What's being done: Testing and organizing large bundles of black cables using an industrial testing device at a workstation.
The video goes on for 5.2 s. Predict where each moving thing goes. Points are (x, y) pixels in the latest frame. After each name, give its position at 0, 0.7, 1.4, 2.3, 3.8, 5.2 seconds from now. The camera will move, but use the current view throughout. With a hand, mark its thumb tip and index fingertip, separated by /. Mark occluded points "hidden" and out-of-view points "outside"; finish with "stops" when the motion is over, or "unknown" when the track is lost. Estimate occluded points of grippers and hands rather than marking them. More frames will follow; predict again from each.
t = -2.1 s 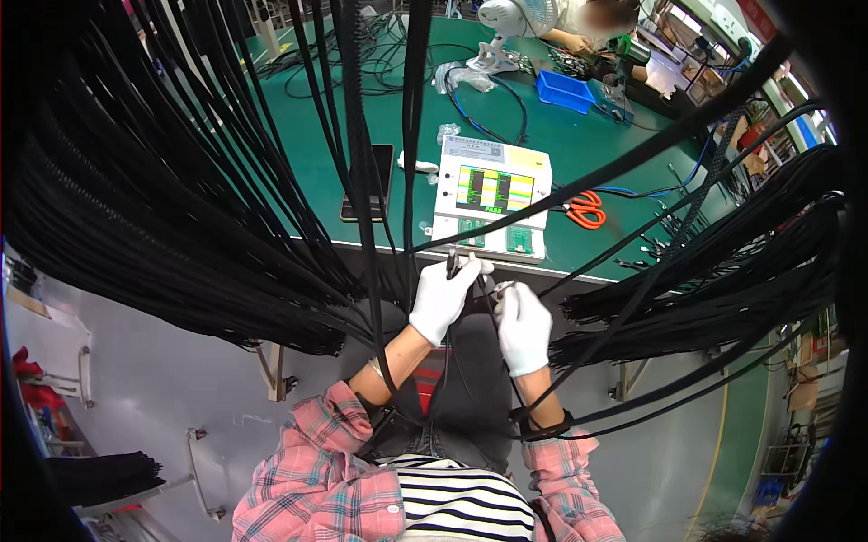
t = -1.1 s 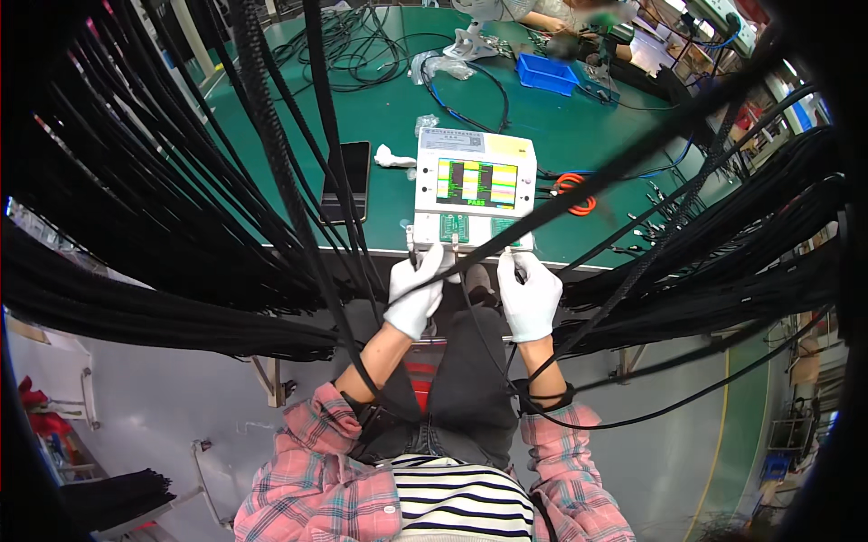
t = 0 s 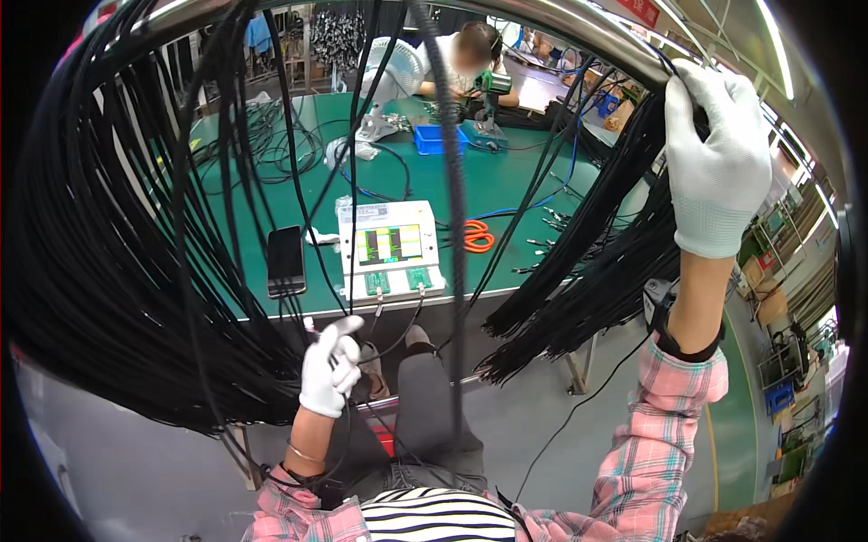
black braided cable: (450, 149) (450, 149) (450, 149) (549, 211) (551, 218) hidden
black braided cable: hidden hidden hidden (381, 151) (433, 179) (600, 223)
left hand: (327, 328)/(356, 325) (421, 365)/(430, 377) (410, 348)/(408, 339) (397, 327)/(395, 323) (377, 298)/(385, 302) (438, 386)/(452, 396)
right hand: (679, 79)/(684, 62) (429, 372)/(423, 377) (449, 312)/(436, 318) (413, 321)/(414, 305) (425, 301)/(427, 300) (467, 332)/(479, 311)

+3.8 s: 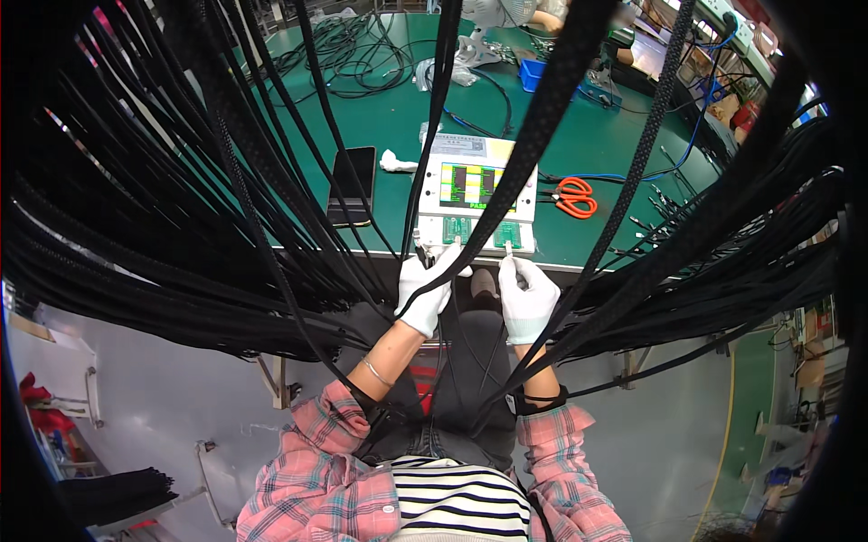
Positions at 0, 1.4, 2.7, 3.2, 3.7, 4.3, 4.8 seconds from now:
black braided cable: (542, 122) (713, 229) (734, 228) (739, 223) (742, 217) (734, 226) (731, 226)
black braided cable: hidden hidden (447, 121) (422, 88) (422, 87) (421, 109) (405, 110)
left hand: (455, 247)/(463, 253) (496, 351)/(506, 365) (444, 260)/(450, 267) (462, 252)/(462, 255) (460, 263)/(465, 270) (468, 265)/(476, 266) (458, 258)/(470, 268)
right hand: (509, 262)/(511, 260) (543, 304)/(562, 283) (514, 258)/(517, 265) (506, 252)/(512, 249) (501, 260)/(503, 260) (483, 306)/(496, 281) (511, 287)/(505, 282)

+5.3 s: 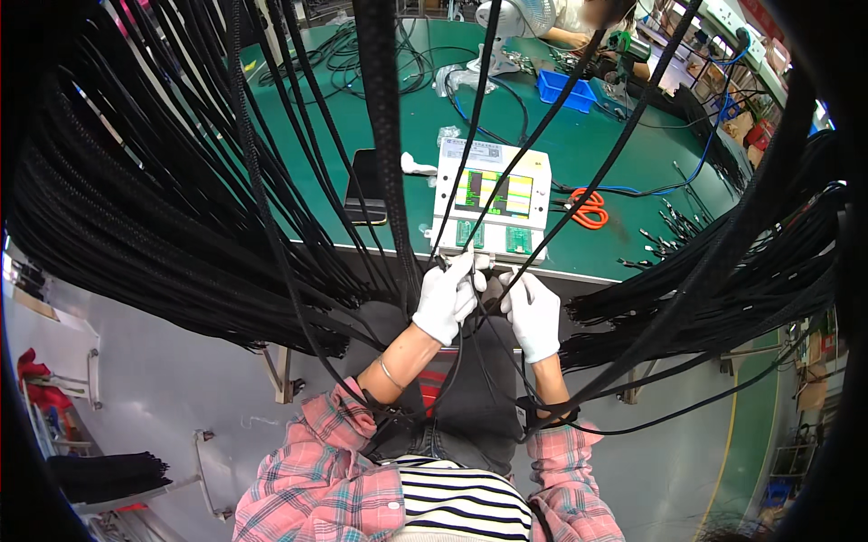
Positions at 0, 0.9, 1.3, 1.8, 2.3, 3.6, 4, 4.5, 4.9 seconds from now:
black braided cable: (732, 237) (693, 191) (604, 49) (604, 49) hidden hidden hidden hidden hidden
black braided cable: (384, 108) hidden hidden hidden hidden hidden hidden (599, 76) (590, 104)
left hand: (466, 253)/(482, 265) (436, 359)/(448, 377) (428, 384)/(439, 400) (422, 387)/(435, 401) (422, 387)/(438, 402) (461, 430)/(477, 427) (438, 279)/(446, 267) (466, 250)/(480, 254) (513, 264)/(517, 277)
right hand: (514, 279)/(503, 279) (514, 262)/(502, 266) (735, 476)/(750, 435) (556, 328)/(625, 264) unknown

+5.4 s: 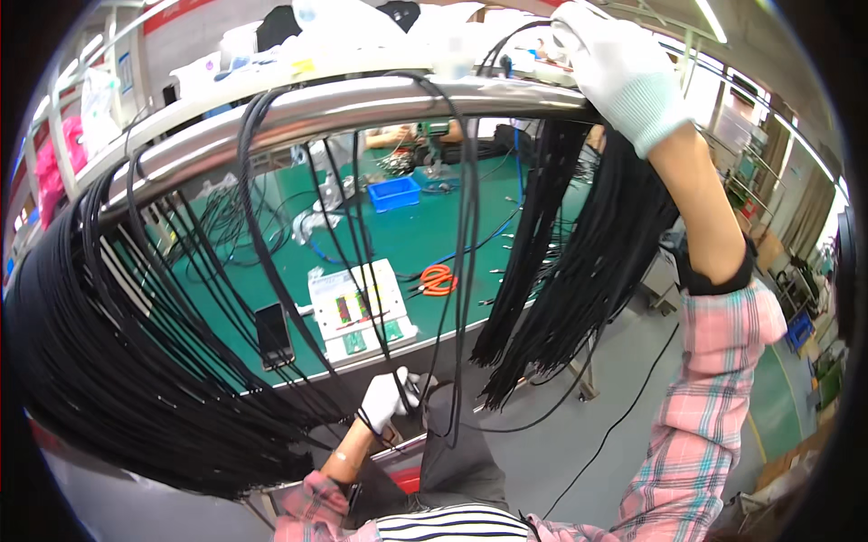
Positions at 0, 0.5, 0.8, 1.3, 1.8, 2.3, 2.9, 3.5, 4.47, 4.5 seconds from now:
black braided cable: (536, 27) (654, 53) (684, 76) hidden hidden hidden hidden hidden hidden hidden
black braided cable: (454, 115) (328, 134) (328, 134) (328, 134) (180, 182) hidden hidden hidden hidden hidden
bundle of black cables: hidden hidden hidden hidden hidden hidden (646, 183) (654, 210) (675, 195) (676, 185)
left hand: (410, 372)/(417, 387) (354, 449)/(344, 457) (376, 458)/(373, 475) (494, 386)/(506, 359) (256, 321)/(213, 277) (233, 340)/(225, 307) (298, 347)/(301, 328) (313, 377)/(319, 358) (446, 377)/(436, 378) (445, 374)/(436, 377)
right hand: (571, 46)/(566, 37) (670, 66)/(670, 67) (709, 95)/(710, 97) (713, 133)/(723, 132) (686, 91)/(683, 69) (726, 150)/(725, 153) (634, 225)/(632, 215) (642, 244)/(637, 239) (681, 278)/(654, 254) (689, 270)/(659, 247)

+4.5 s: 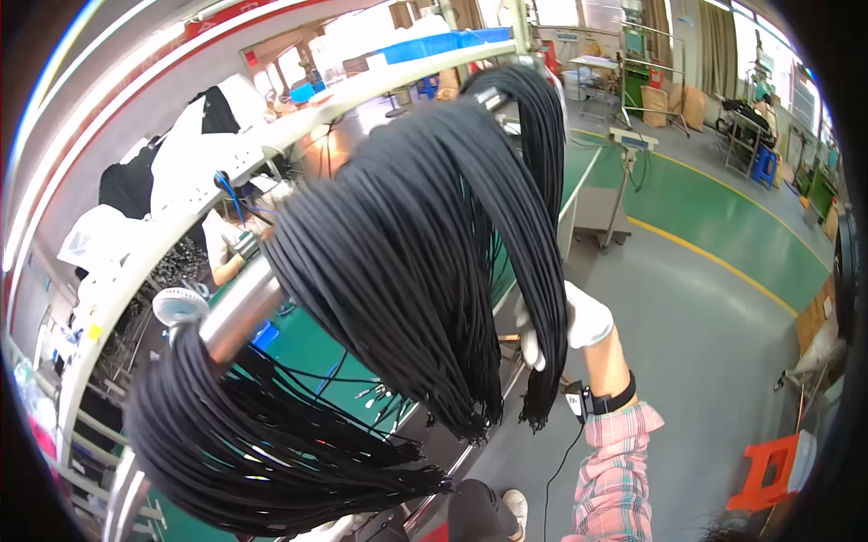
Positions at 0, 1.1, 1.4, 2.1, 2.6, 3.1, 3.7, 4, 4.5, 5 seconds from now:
bundle of black cables: (515, 196) (226, 146) (242, 226) (196, 269) (155, 243) (51, 238) (231, 438) (213, 479) (201, 482) (186, 497)
left hand: (351, 521)/(354, 516) (251, 360)/(256, 328) (321, 298)/(282, 221) (247, 299)/(219, 269) (209, 337)/(174, 304) (94, 325)/(90, 314) (248, 469)/(265, 458) (348, 524)/(360, 508) (548, 517)/(544, 504) (374, 528)/(374, 518)
right hand: (579, 346)/(521, 317) (242, 142)/(267, 142) (144, 245)/(164, 229) (49, 386)/(118, 277) unknown

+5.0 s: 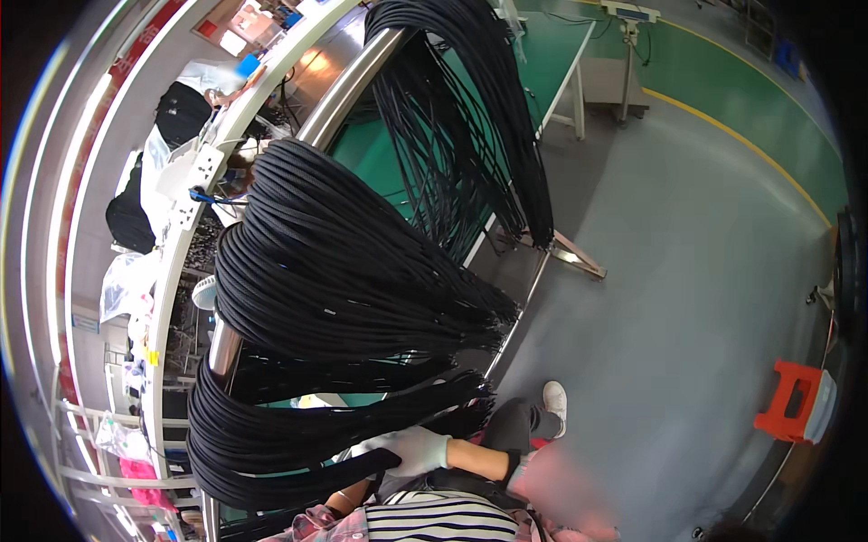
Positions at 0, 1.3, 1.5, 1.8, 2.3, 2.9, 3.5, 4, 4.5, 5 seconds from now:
bundle of black cables: (258, 461) (241, 426) (228, 382) (298, 360) (255, 320) (244, 337) (291, 385) (339, 333) (359, 344) (361, 383)
left hand: (409, 444)/(410, 433) (397, 407)/(392, 395) (403, 418)/(397, 406) (383, 445)/(379, 438) (408, 467)/(419, 454) (416, 421)/(419, 415) (416, 384)/(412, 372) (418, 388)/(417, 381) (423, 385)/(417, 376) (452, 423)/(424, 399)
right hand: (387, 472)/(366, 453) (531, 277)/(517, 264) (526, 362)/(510, 349) (432, 442)/(428, 424) (411, 435)/(398, 417) (285, 359)/(296, 333) (256, 486)/(213, 489) (385, 424)/(381, 417) (377, 417)/(377, 415) (368, 451)/(370, 426)

